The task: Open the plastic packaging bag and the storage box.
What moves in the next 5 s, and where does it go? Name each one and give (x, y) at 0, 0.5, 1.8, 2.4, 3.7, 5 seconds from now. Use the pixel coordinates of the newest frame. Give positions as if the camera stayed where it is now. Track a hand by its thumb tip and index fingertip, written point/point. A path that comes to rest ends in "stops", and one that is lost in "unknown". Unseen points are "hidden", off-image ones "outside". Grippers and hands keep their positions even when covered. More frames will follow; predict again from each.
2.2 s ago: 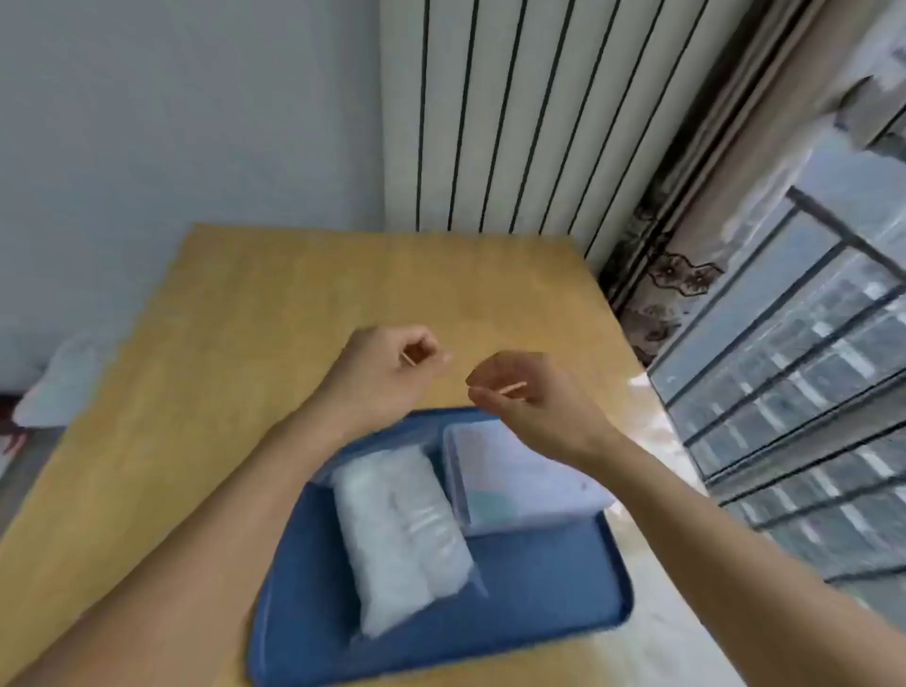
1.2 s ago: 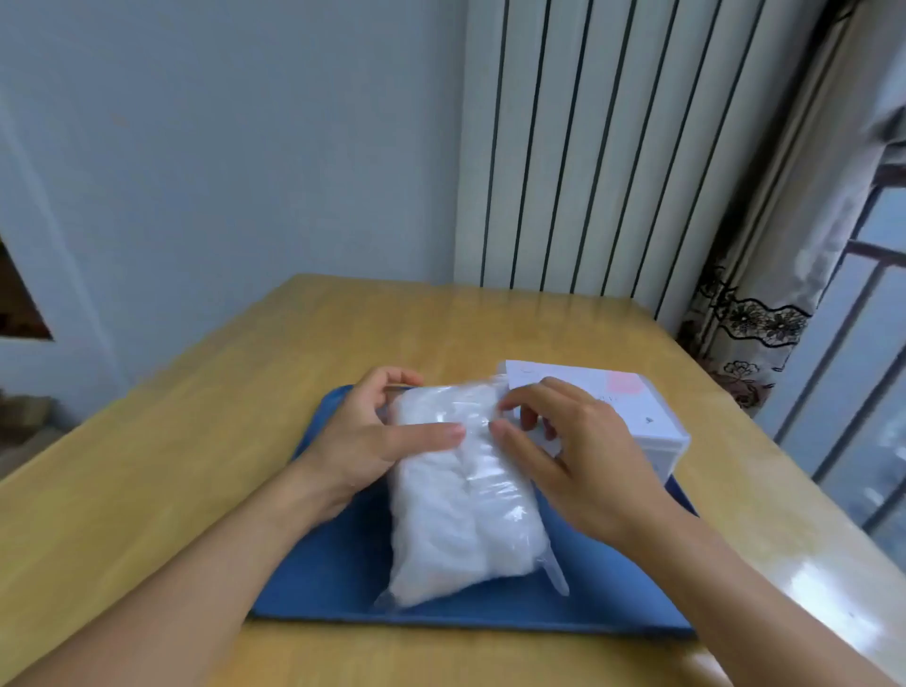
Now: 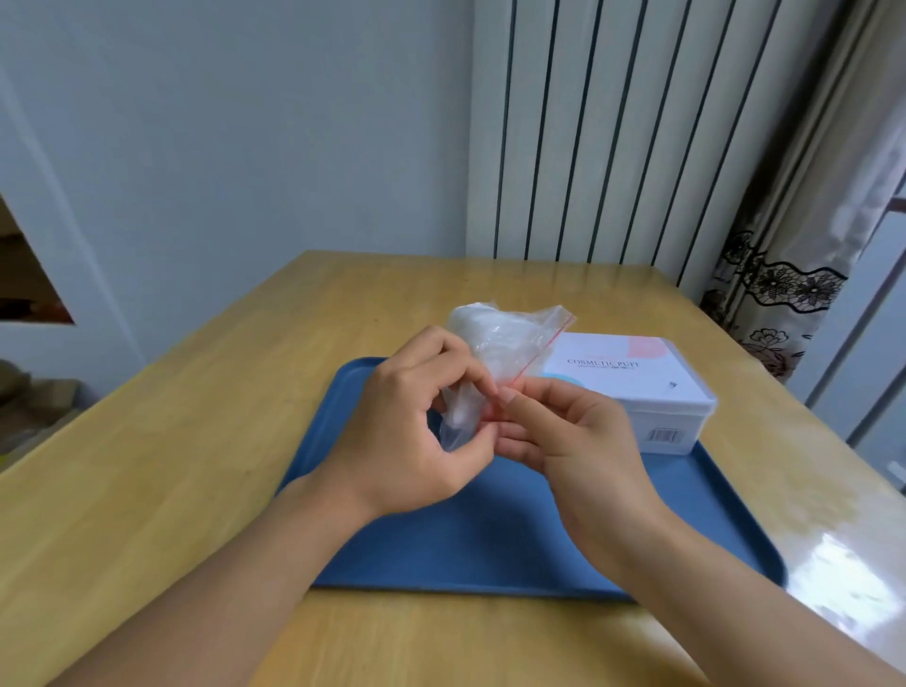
clear zip bag of cotton pads: (494, 354) (497, 354) (481, 347) (493, 350) (454, 408) (404, 403)
translucent plastic storage box with hinged lid: (620, 392) (620, 392) (620, 392) (620, 392) (620, 392) (586, 395)
left hand: (490, 421)/(488, 394) (497, 408)/(493, 404) (479, 399)/(487, 391) (469, 386)/(465, 391) (450, 382)/(449, 333) (533, 422)/(493, 321)
right hand: (505, 395)/(490, 399) (499, 394)/(502, 408) (501, 393)/(492, 395) (506, 402)/(500, 418) (459, 445)/(529, 495) (583, 380)/(593, 354)

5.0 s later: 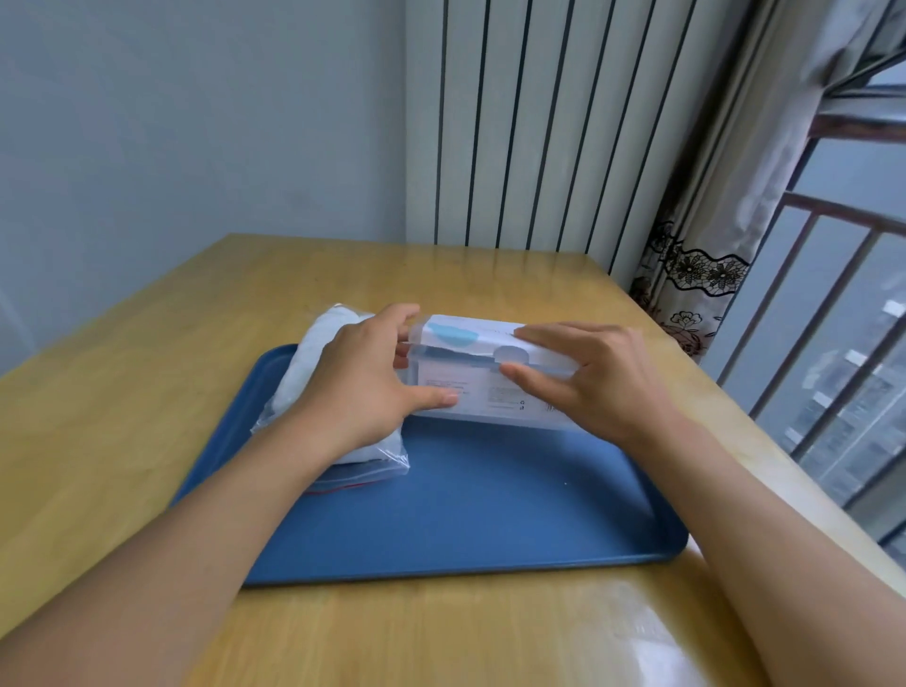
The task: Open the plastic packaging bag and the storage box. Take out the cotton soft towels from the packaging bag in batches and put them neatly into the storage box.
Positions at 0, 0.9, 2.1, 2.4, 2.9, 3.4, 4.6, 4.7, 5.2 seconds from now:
clear zip bag of cotton pads: (326, 390) (352, 401) (382, 385) (381, 388) (369, 368) (377, 391) stops
translucent plastic storage box with hinged lid: (510, 374) (537, 403) (537, 403) (537, 403) (537, 403) (537, 403) (537, 403) (537, 403) (548, 402)
stack of white cotton pads: hidden hidden (395, 425) (394, 428) (382, 417) (456, 363) (538, 316) (554, 320) (587, 343)
single white cotton pad: hidden hidden hidden hidden (334, 460) (375, 474) stops
left hand: (460, 404)/(420, 302) (402, 406)/(400, 338) (364, 409)/(402, 365) (369, 401)/(398, 364) (350, 390)/(376, 355) (421, 492)/(413, 380) (519, 309)/(515, 265) (532, 324)/(517, 260) (573, 422)/(527, 429)
right hand: (505, 359)/(519, 334) (494, 350)/(494, 345) (411, 456)/(412, 412) (414, 464)/(412, 417) (385, 423)/(407, 401) (464, 360)/(476, 339) (545, 298)/(541, 282) (553, 301)/(548, 296) (585, 334)/(620, 345)

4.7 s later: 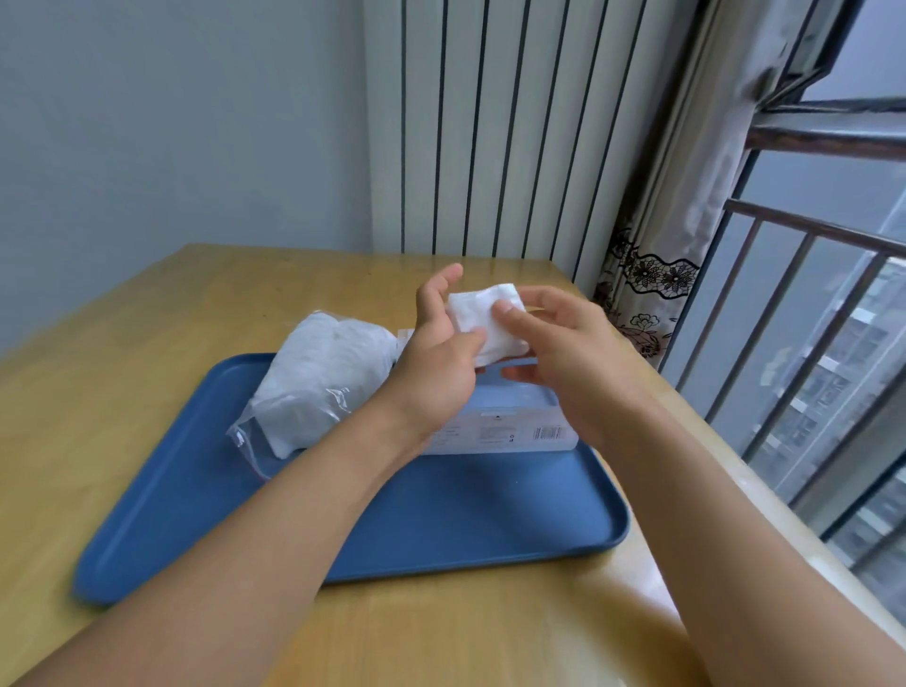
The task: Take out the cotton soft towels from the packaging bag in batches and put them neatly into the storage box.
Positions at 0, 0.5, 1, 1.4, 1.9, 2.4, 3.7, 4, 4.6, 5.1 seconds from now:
clear zip bag of cotton pads: (314, 385) (314, 385) (314, 385) (314, 385) (314, 385) (316, 399) (315, 404) (309, 405) (308, 383) (308, 383)
stack of white cotton pads: (488, 322) (527, 343) (533, 388) stops
stack of white cotton pads: hidden hidden hidden hidden hidden hidden (323, 440) (347, 381) (472, 354) (440, 353)
left hand: (479, 327)/(464, 266) (522, 421)/(478, 430) (523, 421)/(473, 436) (524, 422)/(477, 433) (431, 310)/(418, 316) (283, 418)/(334, 355) (283, 399)/(325, 368) (275, 398)/(313, 362) (464, 318)/(485, 319) (433, 324)/(467, 324)
right hand: (498, 304)/(496, 300) (535, 336)/(567, 346) (532, 369)/(550, 363) (512, 355)/(551, 320) (427, 359)/(435, 355) (358, 458)/(361, 465) (341, 457)/(329, 429) (368, 389)/(381, 368) (474, 282)/(470, 317) (462, 322)/(470, 329)

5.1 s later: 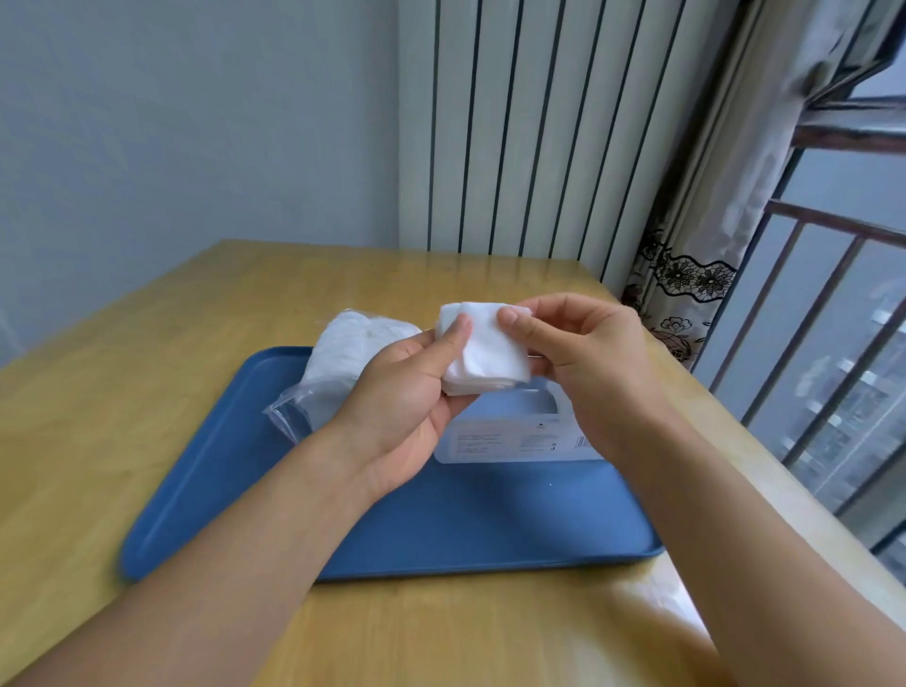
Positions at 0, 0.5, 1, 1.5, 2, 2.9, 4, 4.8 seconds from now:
clear zip bag of cotton pads: (344, 368) (344, 368) (344, 368) (344, 368) (344, 368) (344, 368) (356, 407) (352, 405)
stack of white cotton pads: (483, 347) (486, 348) (491, 365) (542, 342) (558, 370) (541, 402) stops
left hand: (471, 319)/(504, 320) (470, 329)/(506, 323) (490, 359)/(480, 301) (518, 370)/(500, 323) (523, 433)/(491, 441) (530, 430)/(498, 439) (351, 363)/(343, 373) (331, 426)/(370, 343)
right hand: (500, 317)/(508, 325) (501, 312)/(509, 321) (497, 303)/(493, 289) (541, 330)/(553, 337) (550, 350)/(593, 364) (535, 308)/(561, 312) (423, 442)/(416, 399) (423, 498)/(410, 445)

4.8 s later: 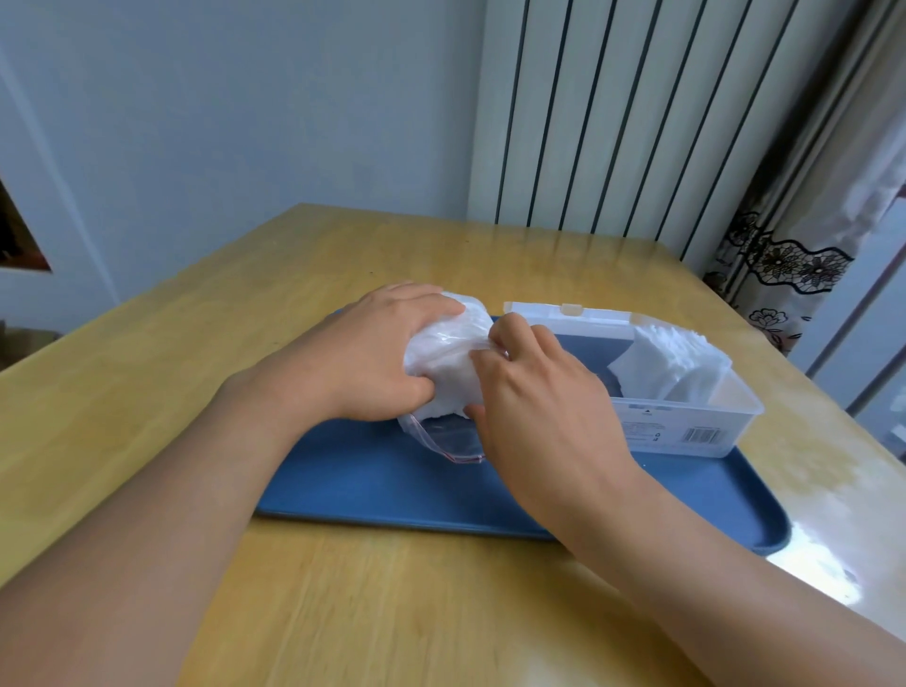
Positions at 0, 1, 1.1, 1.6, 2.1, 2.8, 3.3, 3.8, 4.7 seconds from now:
clear zip bag of cotton pads: (449, 361) (441, 343) (460, 326) stops
stack of white cotton pads: (467, 380) (542, 290) (570, 284) (635, 281) (602, 298) (610, 303) (610, 322) (598, 315) (612, 300)
left hand: (425, 381)/(461, 304) (425, 366)/(430, 292) (465, 315)/(469, 243) (621, 225)/(622, 246) (580, 312)/(583, 255) (574, 313)/(572, 248) (595, 284)/(615, 278) (580, 285)/(603, 277) (631, 300)/(619, 278)
right hand: (505, 464)/(499, 410) (548, 289)/(532, 283) (580, 282)/(554, 271) (642, 248)/(609, 248) (607, 287)/(594, 255) (630, 323)/(618, 255) (596, 357)/(609, 241) (585, 351)/(613, 235) (624, 302)/(656, 241)

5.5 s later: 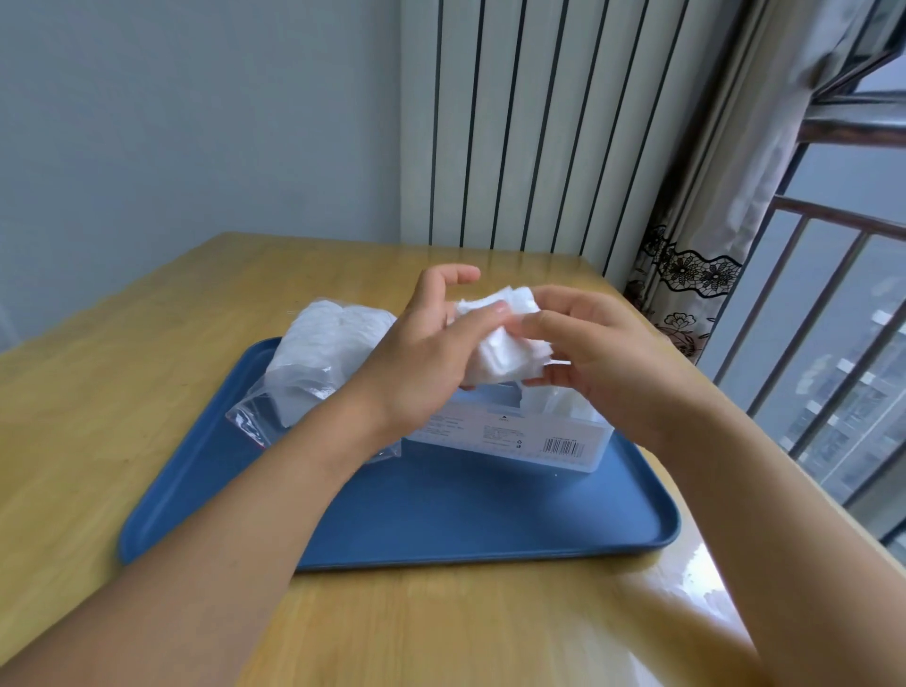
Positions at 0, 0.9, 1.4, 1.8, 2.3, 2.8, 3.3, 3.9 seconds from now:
clear zip bag of cotton pads: (319, 365) (319, 365) (319, 365) (319, 365) (359, 384) (346, 375) stops
stack of white cotton pads: (503, 337) (525, 391) (517, 409) (513, 392) stops
left hand: (508, 304)/(487, 276) (504, 401)/(501, 419) (493, 404)/(492, 438) (475, 318)/(486, 302) (363, 331)/(363, 335) (324, 357)/(346, 316) (304, 347)/(358, 340) (308, 366)/(366, 341)
right hand: (509, 325)/(490, 316) (504, 377)/(542, 343) (473, 354)/(515, 410) (503, 284)/(496, 346) (365, 439)/(354, 438) (378, 434)/(373, 370) (334, 409)/(339, 349) (336, 408)/(343, 373)

